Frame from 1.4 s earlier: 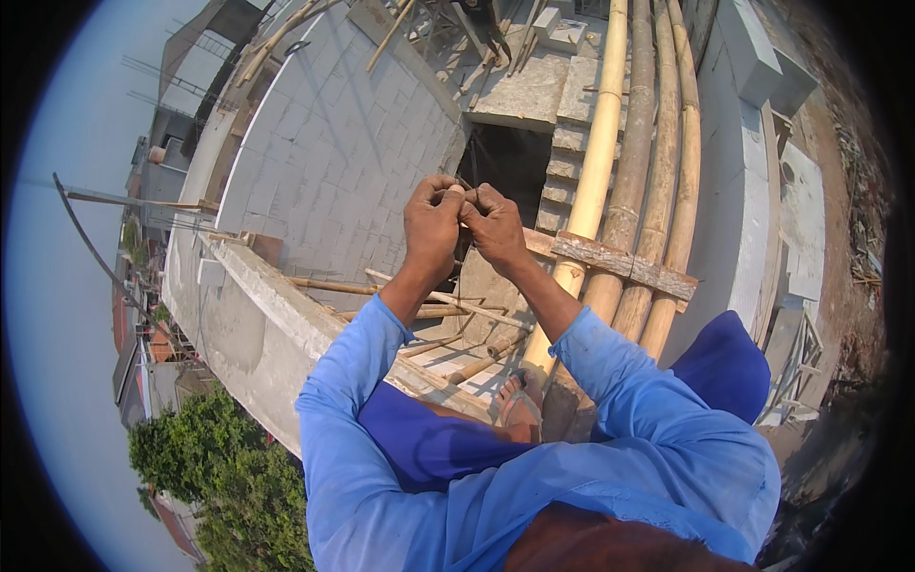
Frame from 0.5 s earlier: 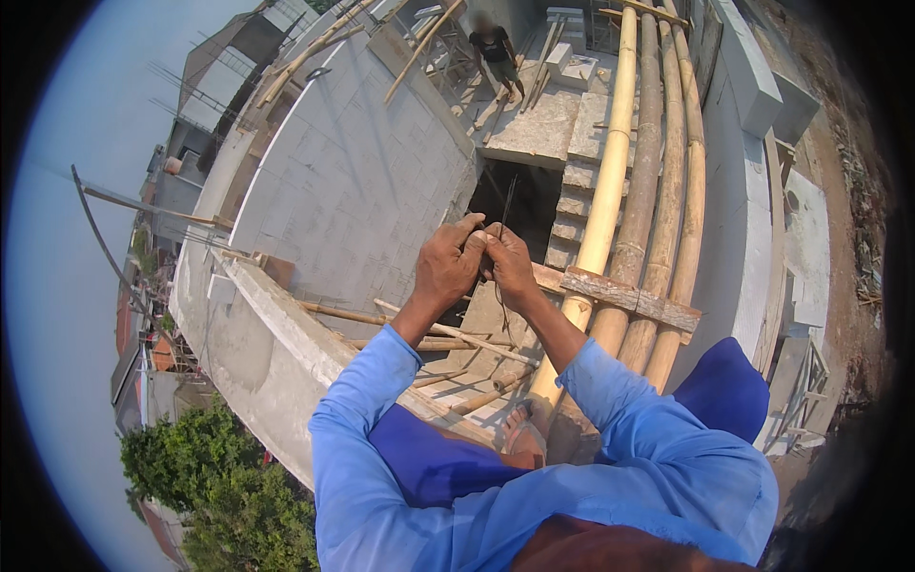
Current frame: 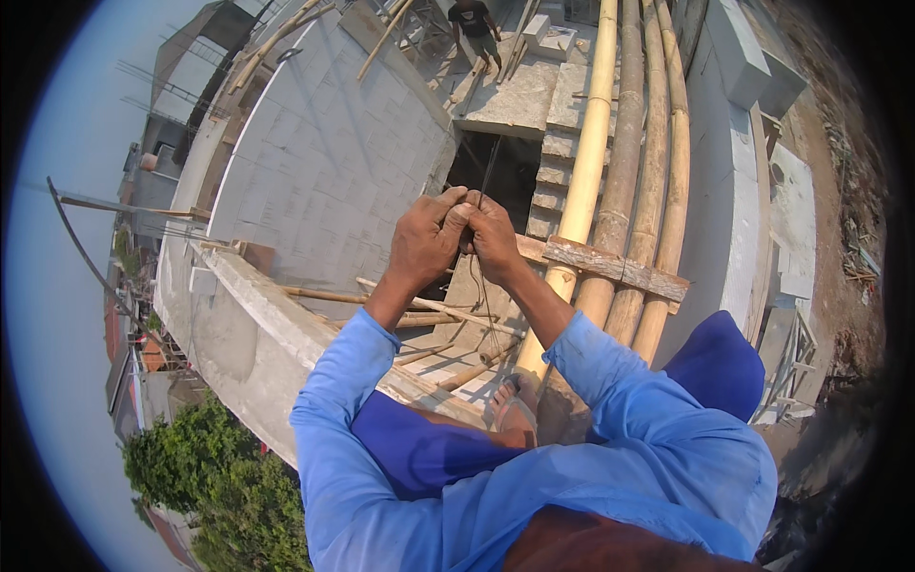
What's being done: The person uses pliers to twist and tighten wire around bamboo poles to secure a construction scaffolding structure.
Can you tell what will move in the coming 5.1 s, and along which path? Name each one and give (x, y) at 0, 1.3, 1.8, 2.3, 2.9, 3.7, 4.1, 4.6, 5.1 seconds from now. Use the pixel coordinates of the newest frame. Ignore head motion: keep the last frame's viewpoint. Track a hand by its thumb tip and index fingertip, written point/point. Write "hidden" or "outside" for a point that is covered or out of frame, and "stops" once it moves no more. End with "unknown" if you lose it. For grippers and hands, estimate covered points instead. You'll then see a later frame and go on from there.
bundle of thin dark tie wire: (476, 212) (512, 223) (504, 220) (504, 214) (457, 212) (454, 210) (455, 199) (456, 216) (444, 214)
left hand: (467, 209)/(462, 189) (431, 225)/(435, 223) (466, 236)/(458, 243) (457, 234)/(449, 247) (439, 218)/(435, 235) (447, 221)/(443, 224) (440, 216)/(440, 228) (447, 221)/(444, 236) (438, 212)/(435, 221)
right hand: (461, 201)/(459, 214) (606, 152)/(599, 147) (610, 153)/(604, 153) (590, 147)/(576, 145) (468, 228)/(471, 226) (469, 216)/(470, 223) (479, 199)/(477, 210) (462, 211)/(460, 222) (463, 209)/(456, 225)

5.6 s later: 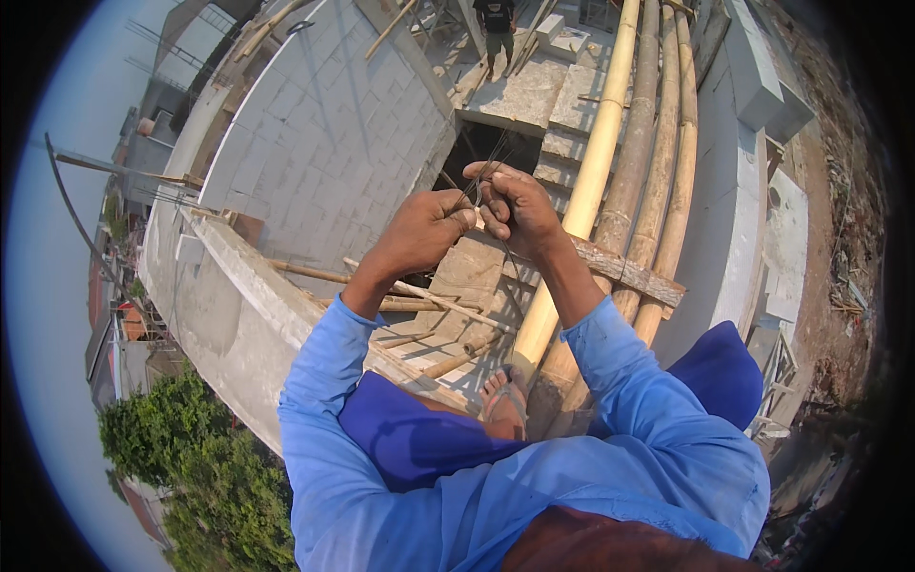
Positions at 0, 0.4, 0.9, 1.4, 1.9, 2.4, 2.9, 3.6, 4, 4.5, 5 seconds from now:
bundle of thin dark tie wire: (475, 189) (457, 182) (479, 189) (467, 191) (465, 183) (451, 184) (470, 191) (467, 185) (473, 182) (447, 192) (477, 193)
left hand: (474, 217)/(465, 226) (452, 197)/(455, 197) (477, 215)/(471, 224) (455, 204)/(456, 206) (454, 187)/(458, 193) (441, 166)/(437, 167) (461, 205)/(457, 210) (464, 199)/(461, 203) (471, 191)/(462, 196) (430, 180)/(425, 183) (465, 205)/(456, 204)
right hand: (491, 174)/(468, 182) (498, 183)/(453, 179) (487, 184)/(477, 171) (477, 187)/(467, 195) (484, 182)/(474, 186) (462, 205)/(454, 210) (482, 188)/(475, 193) (484, 183)/(481, 188) (496, 177)/(487, 191) (475, 202)/(467, 217) (494, 183)/(489, 190)

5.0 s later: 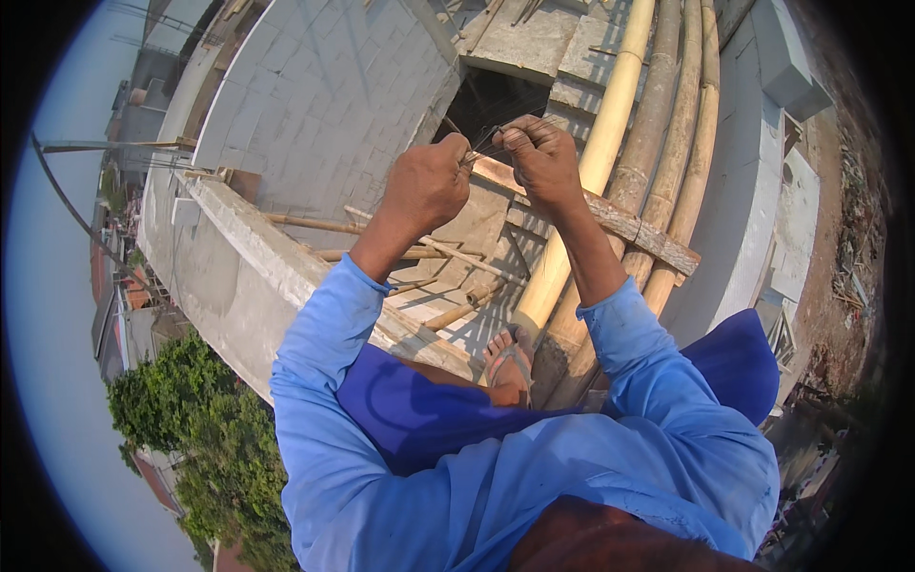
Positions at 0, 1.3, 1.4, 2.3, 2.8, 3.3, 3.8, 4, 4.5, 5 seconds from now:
bundle of thin dark tie wire: (482, 143) (460, 157) (459, 155) (485, 127) (494, 149) (496, 167) (480, 127) (466, 134) (465, 164) (477, 160)
left hand: (469, 156)/(458, 155) (446, 134)/(434, 142) (446, 138)/(436, 147) (481, 125)/(465, 130) (494, 172)/(481, 189) (478, 176)/(467, 190) (378, 132)/(378, 118) (420, 140)/(421, 136) (467, 181)/(457, 202) (463, 172)/(468, 177)
right hand: (502, 132)/(496, 139) (479, 174)/(477, 173) (479, 174)/(478, 172) (489, 154)/(494, 151) (501, 146)/(507, 146) (517, 136)/(520, 134) (517, 138)/(514, 132) (482, 150)/(480, 152) (465, 166)/(454, 165) (489, 139)/(490, 154)

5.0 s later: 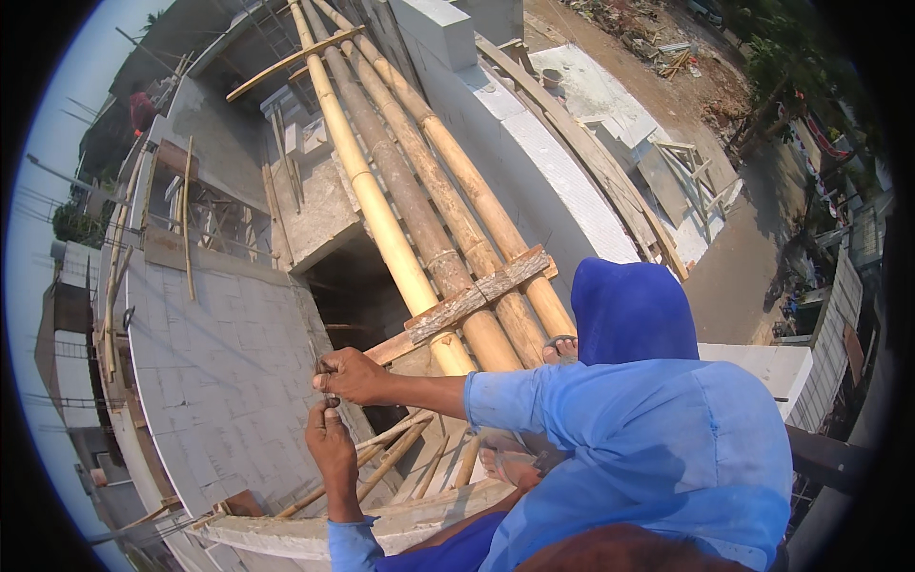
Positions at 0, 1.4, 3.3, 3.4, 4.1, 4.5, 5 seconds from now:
left hand: (329, 408)/(337, 406) (321, 415)/(324, 411) (318, 400)/(320, 397) (320, 400)/(321, 395) (324, 396)/(318, 398) (335, 403)/(330, 401) (328, 406)/(339, 411)
right hand: (317, 378)/(329, 383) (310, 371)/(314, 391) (317, 392)/(320, 392) (317, 391)/(321, 392) (314, 389)/(327, 392) (317, 383)/(332, 390) (317, 400)/(331, 394)

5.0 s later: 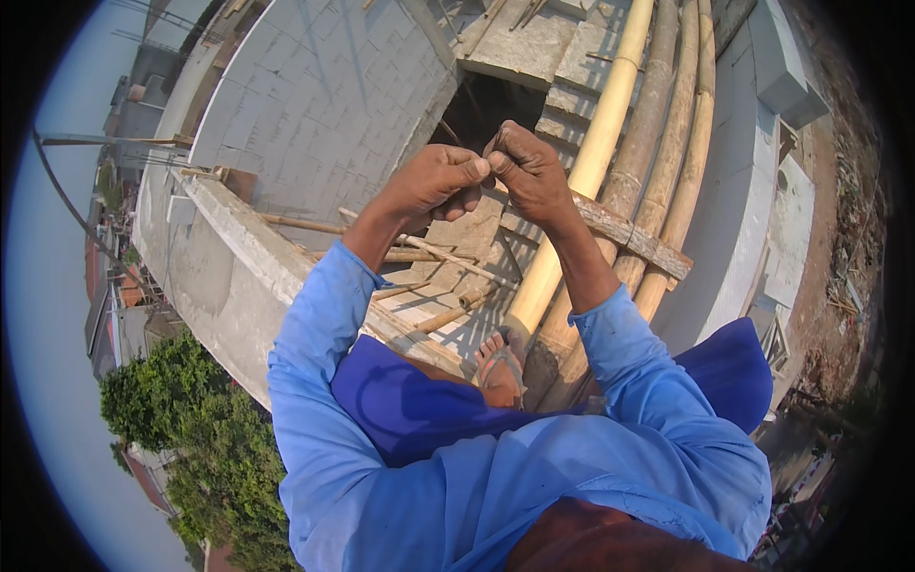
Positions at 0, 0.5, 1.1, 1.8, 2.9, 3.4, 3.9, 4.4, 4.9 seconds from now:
bundle of thin dark tie wire: (488, 154) (484, 164) (475, 156) (469, 161) (472, 154) (465, 158) (470, 156) (470, 143) (469, 159)
left hand: (487, 172)/(483, 186) (485, 175)/(471, 174) (477, 167)/(464, 169) (468, 167)/(462, 178) (468, 161)/(455, 167) (458, 159)/(439, 163) (467, 168)/(451, 178) (458, 153)/(441, 160) (463, 173)/(447, 176)
right hand: (485, 157)/(496, 166) (489, 159)/(493, 168) (480, 167)/(475, 153) (469, 175)/(472, 159) (484, 161)/(483, 139) (479, 176)/(473, 177) (477, 161)/(480, 156) (479, 153)/(487, 125) (479, 161)/(473, 155)

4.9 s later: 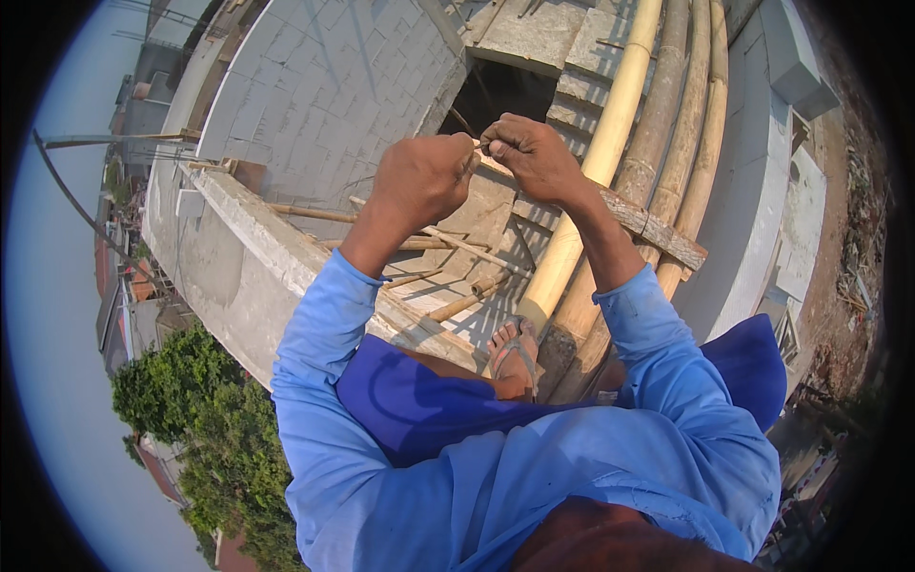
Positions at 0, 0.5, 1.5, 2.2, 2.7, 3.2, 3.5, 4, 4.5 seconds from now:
bundle of thin dark tie wire: (479, 144) (469, 141) (493, 143) (475, 154) (477, 144) (488, 110) (534, 122) (552, 165) (560, 126)
left hand: (473, 159)/(457, 162) (459, 148)/(446, 162) (472, 158)/(471, 154) (452, 157)/(462, 145) (451, 154)/(456, 151) (427, 130)/(432, 111) (455, 169)/(465, 148) (481, 207)/(478, 192) (535, 152)/(524, 160)
right hand: (489, 147)/(483, 141) (484, 156)/(486, 141) (507, 136)/(509, 152) (491, 151)/(491, 168) (495, 150)/(490, 141) (548, 116)/(563, 125) (597, 82)/(619, 99) (635, 138)/(617, 134) (653, 104)/(638, 81)

